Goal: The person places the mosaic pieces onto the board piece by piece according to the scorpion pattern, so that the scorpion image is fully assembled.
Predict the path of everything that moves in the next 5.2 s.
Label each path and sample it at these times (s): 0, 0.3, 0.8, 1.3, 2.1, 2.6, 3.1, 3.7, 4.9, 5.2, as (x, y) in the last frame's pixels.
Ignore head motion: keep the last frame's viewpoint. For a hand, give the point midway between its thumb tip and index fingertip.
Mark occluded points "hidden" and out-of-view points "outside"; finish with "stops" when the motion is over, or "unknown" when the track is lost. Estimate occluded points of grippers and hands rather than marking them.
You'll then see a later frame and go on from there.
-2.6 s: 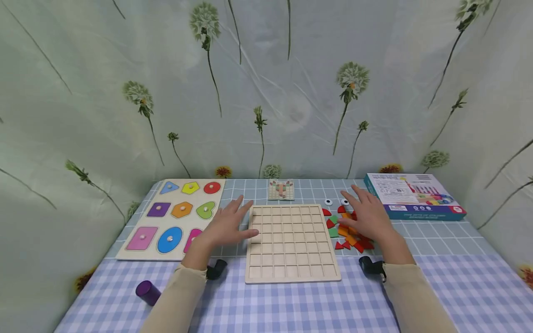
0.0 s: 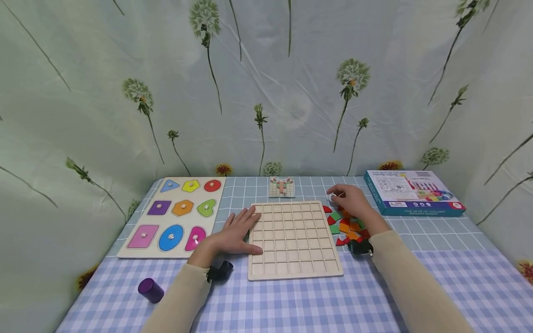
white eye tile: (331, 197) (327, 197) (314, 199) (300, 202) (281, 207) stops
right hand: (328, 196) (323, 197) (311, 201) (297, 205) (278, 209) (277, 208) (276, 207) (279, 207) (323, 190) (336, 189)

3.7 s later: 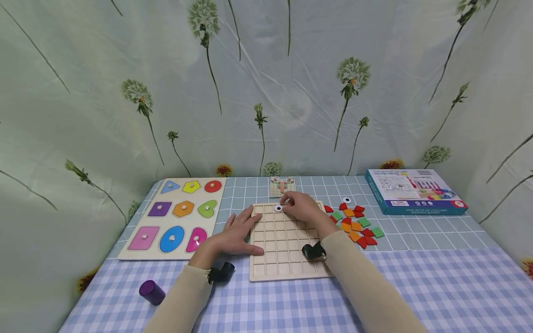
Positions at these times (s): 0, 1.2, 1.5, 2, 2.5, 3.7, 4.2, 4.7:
white eye tile: (346, 200) hidden hidden (347, 199) (348, 199) (327, 194) (319, 196) (306, 201)
right hand: (280, 207) (324, 190) (337, 188) (345, 197) (346, 199) (326, 193) (314, 194) (303, 201)

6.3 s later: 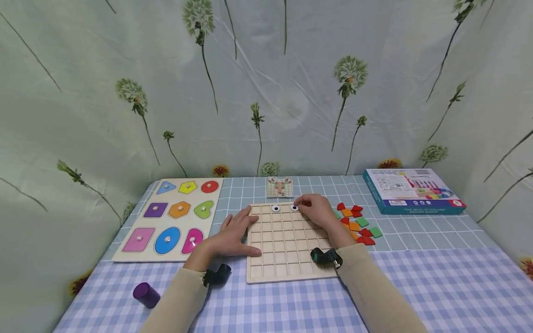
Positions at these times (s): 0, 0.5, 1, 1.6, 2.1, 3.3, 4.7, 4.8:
red quarter-circle tile: (326, 209) (326, 209) (326, 209) (326, 209) (326, 209) (325, 205) (313, 202) (310, 203)
right hand: (294, 206) (294, 207) (309, 199) (324, 199) (324, 207) (323, 204) (311, 198) (309, 199)

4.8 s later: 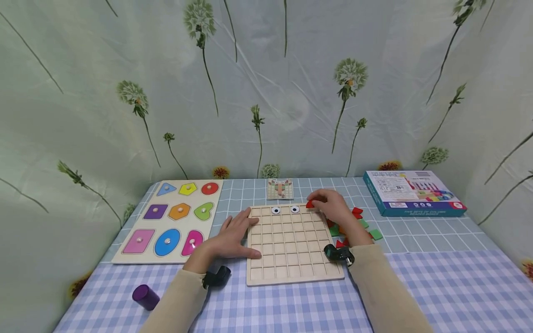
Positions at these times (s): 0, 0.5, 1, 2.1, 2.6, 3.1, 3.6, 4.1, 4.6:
right hand: (309, 201) (305, 204) (304, 206) (305, 206) (322, 198) (339, 200) (338, 207) (340, 208) (336, 205)

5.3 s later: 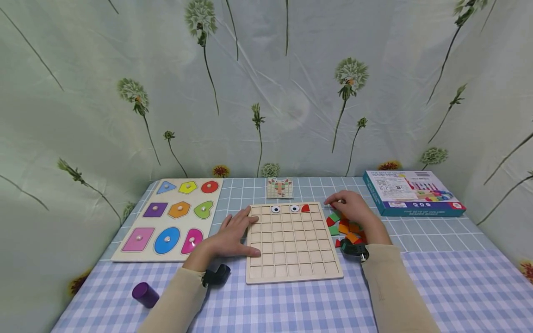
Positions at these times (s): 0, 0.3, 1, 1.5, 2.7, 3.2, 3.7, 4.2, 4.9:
green square tile: (335, 216) (335, 216) hidden hidden hidden hidden (335, 215) (332, 207) (319, 205)
right hand: (327, 204) (324, 205) (317, 212) (315, 213) (316, 211) (328, 215) (332, 217) (330, 206) (317, 206)

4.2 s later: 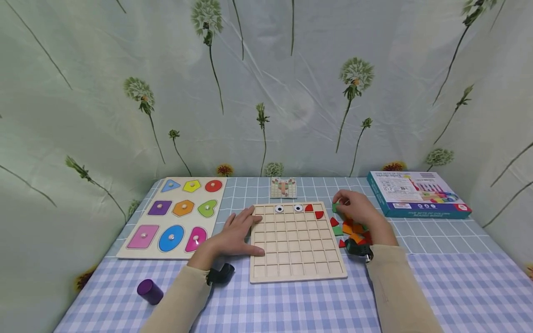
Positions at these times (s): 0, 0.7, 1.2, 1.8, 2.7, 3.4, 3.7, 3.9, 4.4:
green square tile: (336, 207) (323, 205) (317, 207) (310, 214) stops
right hand: (333, 206) (321, 206) (314, 208) (309, 216) (311, 213) (326, 208) (332, 207) (336, 207) (346, 206)

